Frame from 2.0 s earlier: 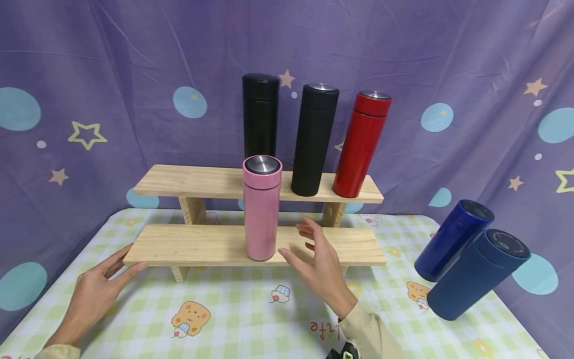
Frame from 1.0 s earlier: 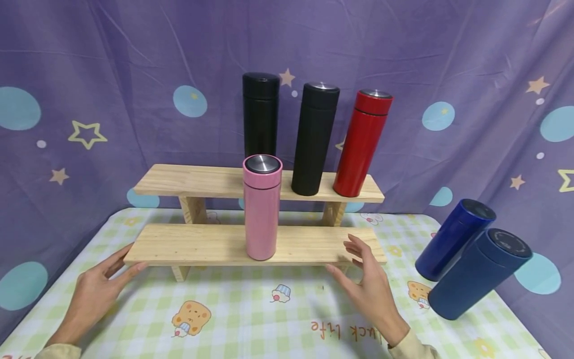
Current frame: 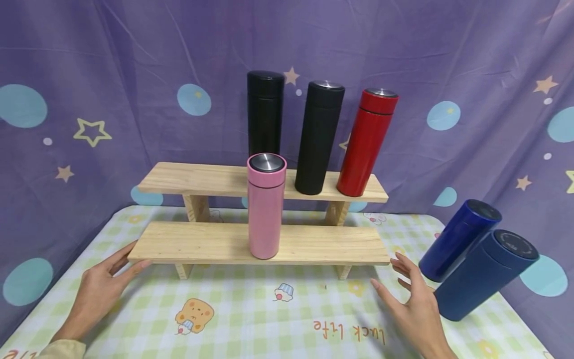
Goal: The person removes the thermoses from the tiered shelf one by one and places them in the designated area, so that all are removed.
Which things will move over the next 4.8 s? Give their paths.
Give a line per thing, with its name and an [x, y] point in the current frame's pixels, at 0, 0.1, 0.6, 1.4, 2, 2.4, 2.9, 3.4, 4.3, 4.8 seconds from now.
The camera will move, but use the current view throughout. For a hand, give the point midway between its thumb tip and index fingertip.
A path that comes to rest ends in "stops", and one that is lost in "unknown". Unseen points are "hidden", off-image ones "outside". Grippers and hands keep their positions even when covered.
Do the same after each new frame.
right hand: [378, 266] [383, 268] [413, 276] [450, 292] [481, 297] [482, 290] [476, 282] [473, 281] [472, 280] [467, 277]

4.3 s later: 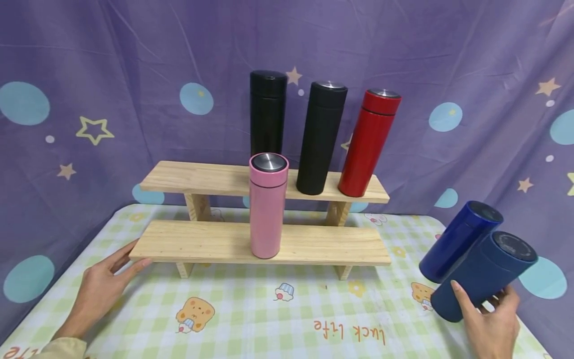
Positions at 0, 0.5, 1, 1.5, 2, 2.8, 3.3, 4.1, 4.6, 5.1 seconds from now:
matte navy blue thermos: [483, 276] [479, 274] [476, 266] [466, 258] [456, 251] [438, 243] [424, 239] [392, 228] [368, 221] [348, 214]
right hand: [473, 281] [468, 278] [460, 270] [450, 262] [439, 258] [422, 251] [409, 248] [378, 237] [354, 230] [335, 221]

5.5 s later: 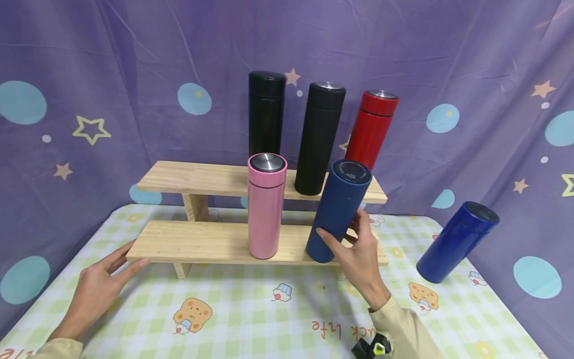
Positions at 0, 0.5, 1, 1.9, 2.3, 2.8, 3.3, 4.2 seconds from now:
matte navy blue thermos: [338, 210] [329, 208] [321, 208] stops
right hand: [326, 218] [316, 214] [310, 213] [314, 214] [329, 224] [356, 233] [384, 243] [427, 259]

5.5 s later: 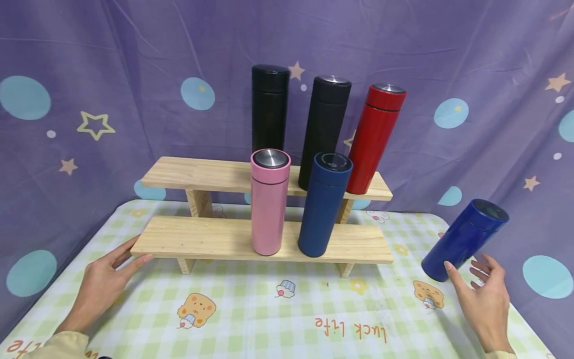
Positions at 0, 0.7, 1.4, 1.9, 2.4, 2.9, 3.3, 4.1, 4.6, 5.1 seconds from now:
glossy royal blue thermos: [465, 240] [465, 240] [465, 239] [465, 239] [465, 239] [466, 240] [467, 240] [459, 229] [452, 221] [439, 218]
right hand: [460, 260] [460, 251] [457, 246] [457, 244] [457, 243] [459, 245] [459, 245] [447, 235] [438, 228] [425, 224]

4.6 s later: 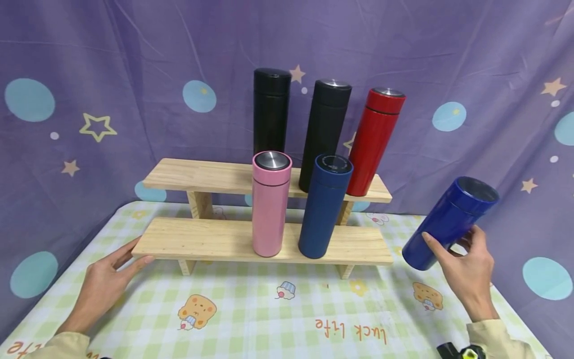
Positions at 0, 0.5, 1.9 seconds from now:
glossy royal blue thermos: [450, 222] [438, 220] [394, 214]
right hand: [436, 230] [424, 225] [383, 220]

